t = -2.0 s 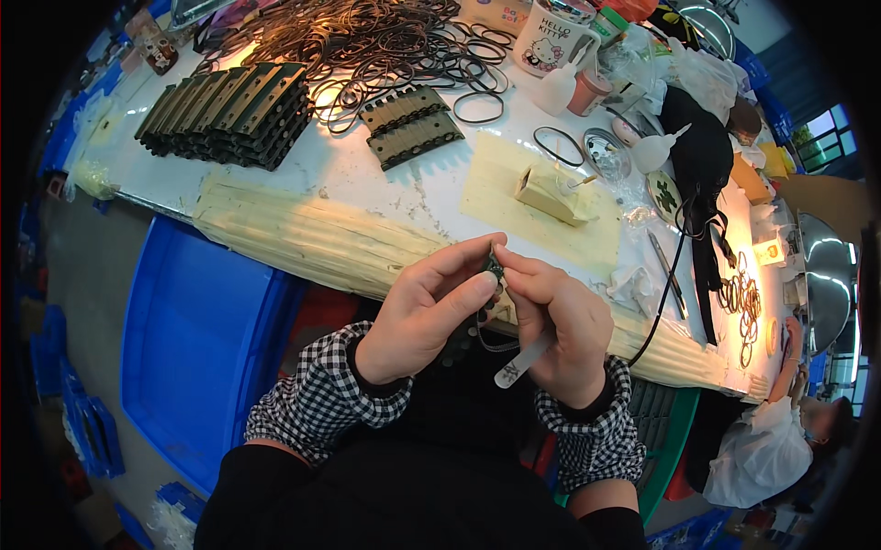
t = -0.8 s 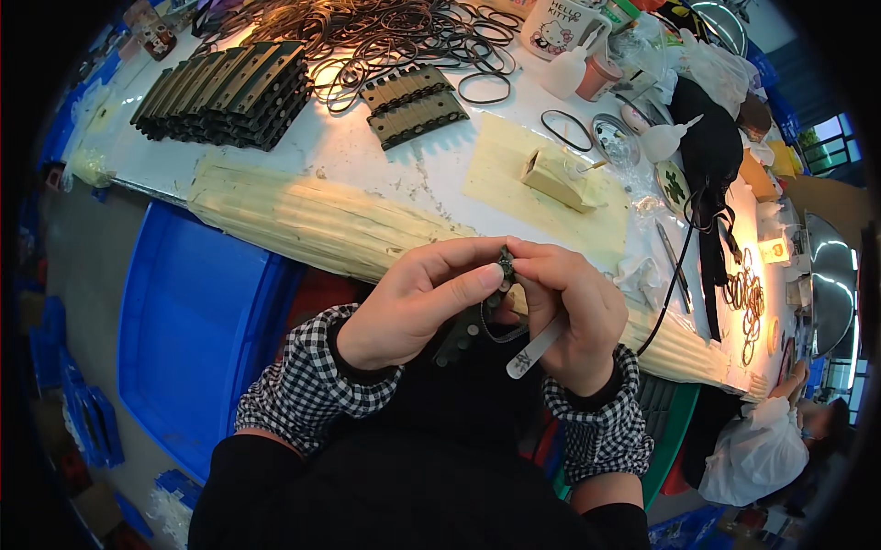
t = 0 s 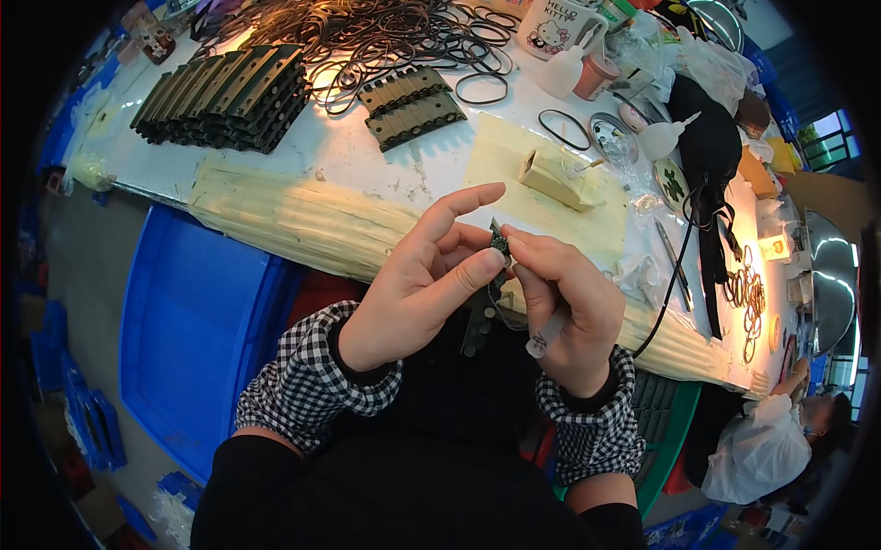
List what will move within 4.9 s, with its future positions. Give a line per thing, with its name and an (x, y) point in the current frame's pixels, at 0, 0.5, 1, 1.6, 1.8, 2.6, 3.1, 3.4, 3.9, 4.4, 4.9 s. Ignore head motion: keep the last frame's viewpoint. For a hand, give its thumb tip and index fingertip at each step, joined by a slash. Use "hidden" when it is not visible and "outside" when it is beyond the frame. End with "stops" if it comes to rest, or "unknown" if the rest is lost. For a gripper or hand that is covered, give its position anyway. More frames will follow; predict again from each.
dark green toy tank chassis: (486, 294) (483, 285) (474, 241) (474, 218) (475, 216) (478, 213) (481, 216) (483, 217) (478, 210) (478, 223) (473, 225)
black rubber track loop: (501, 298) (501, 278) (499, 230) (495, 212) (496, 211) (492, 212) (496, 216) (499, 216) (493, 209) (490, 220) (484, 224)
metal tweezers: (551, 329) (546, 310) (521, 310) (521, 328) (531, 299) (496, 313) (487, 352) (495, 361) (526, 307) (559, 244) (512, 267)
left hand: (496, 258)/(498, 189) (486, 252)/(503, 214) (482, 186)/(485, 172) (475, 162)/(481, 154) (476, 163)/(483, 153) (482, 163)/(486, 154) (486, 164)/(491, 154) (487, 164)/(494, 152) (478, 165)/(487, 152) stops
right hand: (517, 265)/(513, 244) (517, 262)/(514, 236) (502, 267)/(505, 240) (493, 286)/(492, 257) (493, 271)/(501, 258) (484, 279)/(489, 272) (487, 292)/(486, 274) (511, 311)/(495, 284) (474, 268)/(505, 243) (498, 243)/(499, 251) (489, 251)/(502, 263)

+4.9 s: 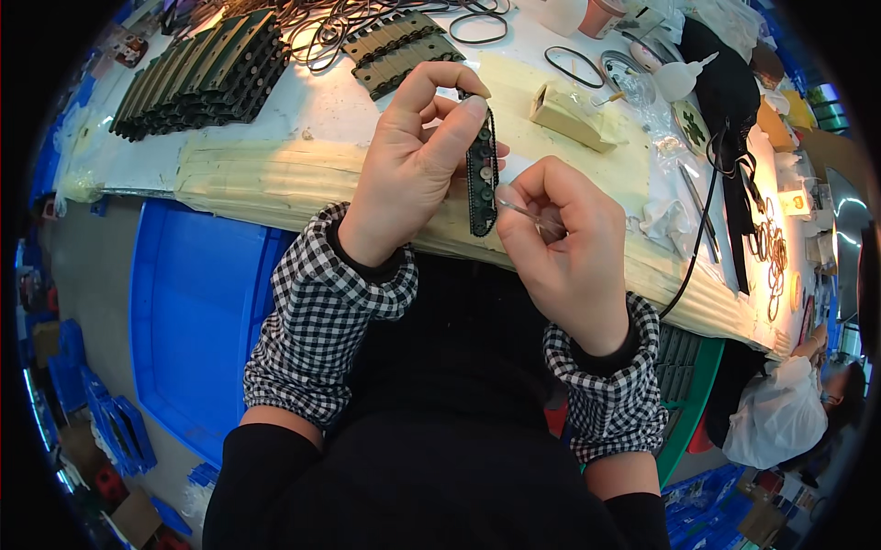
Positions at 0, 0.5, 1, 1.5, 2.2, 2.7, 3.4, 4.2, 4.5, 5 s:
dark green toy tank chassis: (480, 169) (483, 167) (486, 166) (493, 146) (480, 149) (485, 157) (476, 160) (478, 169) stops
black rubber track loop: (493, 168) (497, 164) (498, 166) (500, 143) (484, 145) (491, 154) (485, 157) (489, 166) (490, 168) (496, 169)
metal tweezers: (529, 213) (573, 229) (561, 207) (524, 231) (484, 247) (518, 265) (545, 279) (552, 313) (609, 328) (575, 297)
left hand: (475, 107)/(482, 88) (477, 106)/(486, 92) (484, 112)/(498, 90) (456, 118)/(468, 89) (438, 140)/(447, 107) (441, 130)/(445, 99) (453, 123)/(445, 74) (473, 143)/(454, 80) (473, 147)/(450, 81) (480, 152)/(458, 79)
right hand: (502, 197)/(517, 210) (512, 207)/(518, 217) (495, 218)/(503, 223) (506, 186)/(521, 176) (491, 180)/(501, 171) (498, 211)/(510, 188) (502, 233)/(519, 193) (528, 269)/(538, 237) (625, 355)/(556, 281) (515, 277)/(524, 253)

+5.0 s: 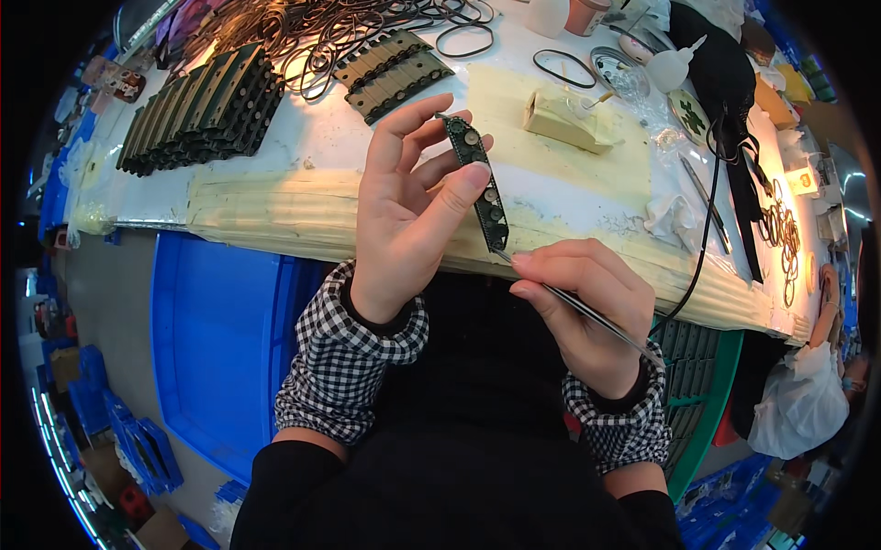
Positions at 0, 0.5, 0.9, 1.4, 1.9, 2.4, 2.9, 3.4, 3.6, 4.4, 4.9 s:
dark green toy tank chassis: (480, 188) (481, 185) (484, 186) (485, 185) (484, 197) (516, 242) (512, 233) (521, 243) (521, 236) (532, 273) (512, 249)
black rubber track loop: (491, 184) (494, 182) (498, 183) (496, 182) (494, 202) (523, 255) hidden hidden hidden (532, 279) (524, 258)
metal tweezers: (578, 305) (582, 304) (579, 321) (616, 231) (638, 245) (636, 236) (623, 252) (625, 255) (626, 259) (650, 220) (625, 259)
left hand: (474, 169)/(446, 97) (478, 170)/(449, 97) (486, 177)/(457, 97) (479, 169)/(453, 93) (485, 188)/(476, 104) (494, 239)/(516, 212) (504, 250)/(517, 215) (511, 255)/(517, 227) (509, 253)/(512, 226) (524, 251)/(533, 193) (519, 242)/(511, 169)
right hand: (518, 290)/(524, 266) (521, 284)/(527, 265) (509, 288)/(517, 272) (547, 231)/(540, 238) (590, 219)/(580, 196) (556, 236)/(549, 197) (549, 238)/(549, 220) (550, 248)/(549, 231) (548, 246)/(543, 223) (555, 202)/(552, 180) (538, 225)/(535, 209)

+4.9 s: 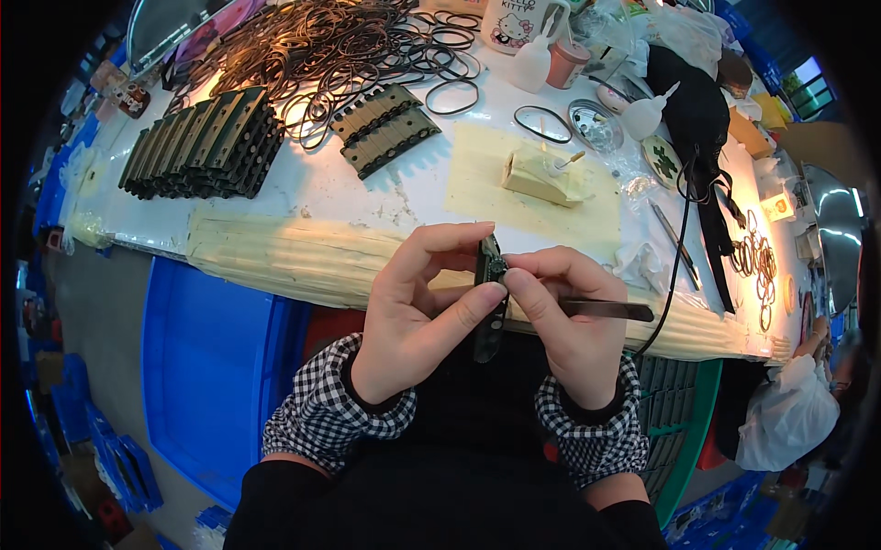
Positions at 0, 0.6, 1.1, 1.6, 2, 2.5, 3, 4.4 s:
dark green toy tank chassis: (489, 300) (484, 308) (478, 316) (478, 328) (482, 327) (483, 299) (484, 294) (464, 276)
black rubber track loop: (498, 308) (493, 316) (487, 328) (486, 341) (489, 337) (487, 306) (487, 301) (468, 291)
metal tweezers: (589, 307) (588, 310) (549, 374) (537, 384) (583, 321) (566, 322) (556, 328) (551, 338)
left hand: (495, 294)/(489, 229) (491, 300)/(487, 236) (485, 304)/(485, 242) (486, 313)/(490, 248) (481, 320)/(489, 276) (481, 307)/(475, 281) (472, 304)/(471, 282) (465, 291)/(447, 278)
right hand: (512, 279)/(510, 264) (506, 281)/(506, 273) (504, 293)/(507, 274) (504, 306)/(507, 275) (518, 298)/(502, 268) (506, 293)/(495, 274) (502, 291)/(492, 269) (501, 329)/(514, 297)

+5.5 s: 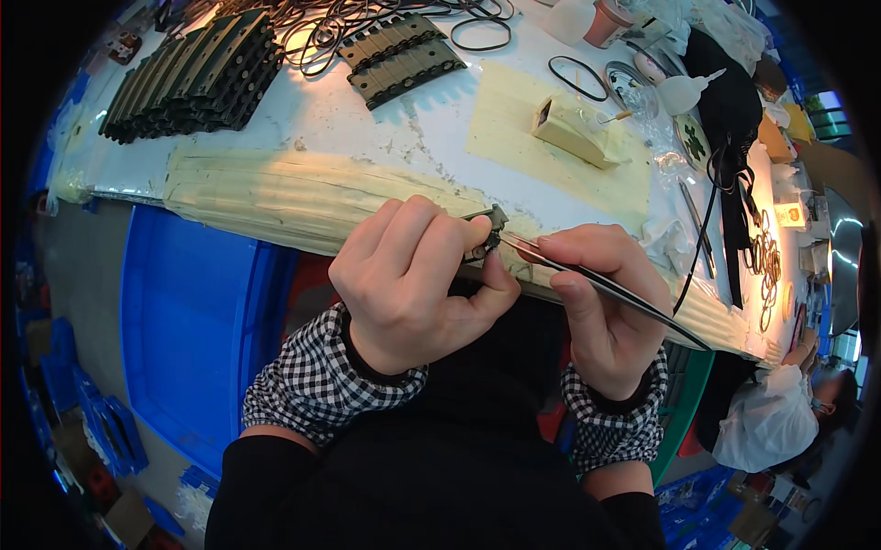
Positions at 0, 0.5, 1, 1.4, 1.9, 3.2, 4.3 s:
dark green toy tank chassis: (485, 232) (493, 237) (500, 214) (534, 162) (537, 165) stops
black rubber track loop: (487, 249) (499, 251) (500, 230) (526, 177) (532, 181) (535, 181) hidden
metal tweezers: (606, 286) (607, 306) (746, 267) (669, 175) (675, 165) (648, 170) (674, 171)
thin glue applicator needle: (617, 118) (617, 118) (617, 118) (619, 121) (605, 146) (612, 122) (634, 117)
left hand: (482, 251)/(470, 229) (480, 259)/(481, 238) (485, 234)/(488, 214) (521, 175)/(528, 146) (526, 182)/(530, 152) (531, 182)/(530, 156) (527, 154)/(523, 138)
right hand: (542, 276)/(551, 247) (529, 296)/(536, 265) (698, 243)/(688, 225) (637, 130)/(646, 119) (641, 125)/(624, 129) (626, 126)/(632, 120) (644, 122)/(658, 119)

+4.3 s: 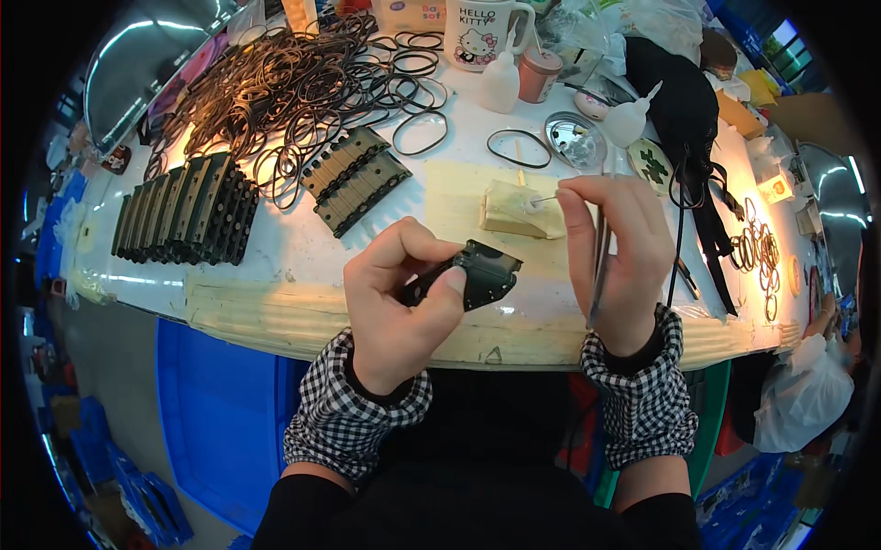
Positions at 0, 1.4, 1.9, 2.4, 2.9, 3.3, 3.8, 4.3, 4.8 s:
dark green toy tank chassis: (471, 276) (481, 332) (465, 293) (483, 303) (477, 307) (467, 311) (489, 289) (486, 289) (468, 279)
black rubber track loop: hidden (454, 322) hidden hidden hidden hidden (460, 283) (457, 282) (438, 274)
metal tweezers: (603, 236) (628, 267) (580, 233) (563, 309) (555, 315) (543, 323) (592, 252) (600, 255) (619, 279)
thin glue applicator needle: (553, 197) (528, 253) (548, 200) stops
left hand: (455, 270)/(450, 257) (432, 284)/(473, 288) (446, 288)/(442, 274) (459, 292)/(460, 267) (459, 292)/(456, 271) (448, 296)/(443, 277) (479, 319)/(478, 260) (475, 320)/(471, 261) (458, 314)/(451, 253)
right hand: (566, 195)/(578, 189) (570, 227)/(564, 223) (555, 199)/(562, 176) (509, 286)/(508, 253) (501, 293)/(501, 261) (492, 303)/(488, 272) (528, 224)/(507, 221) (543, 227)/(511, 216) (591, 252)/(572, 210)

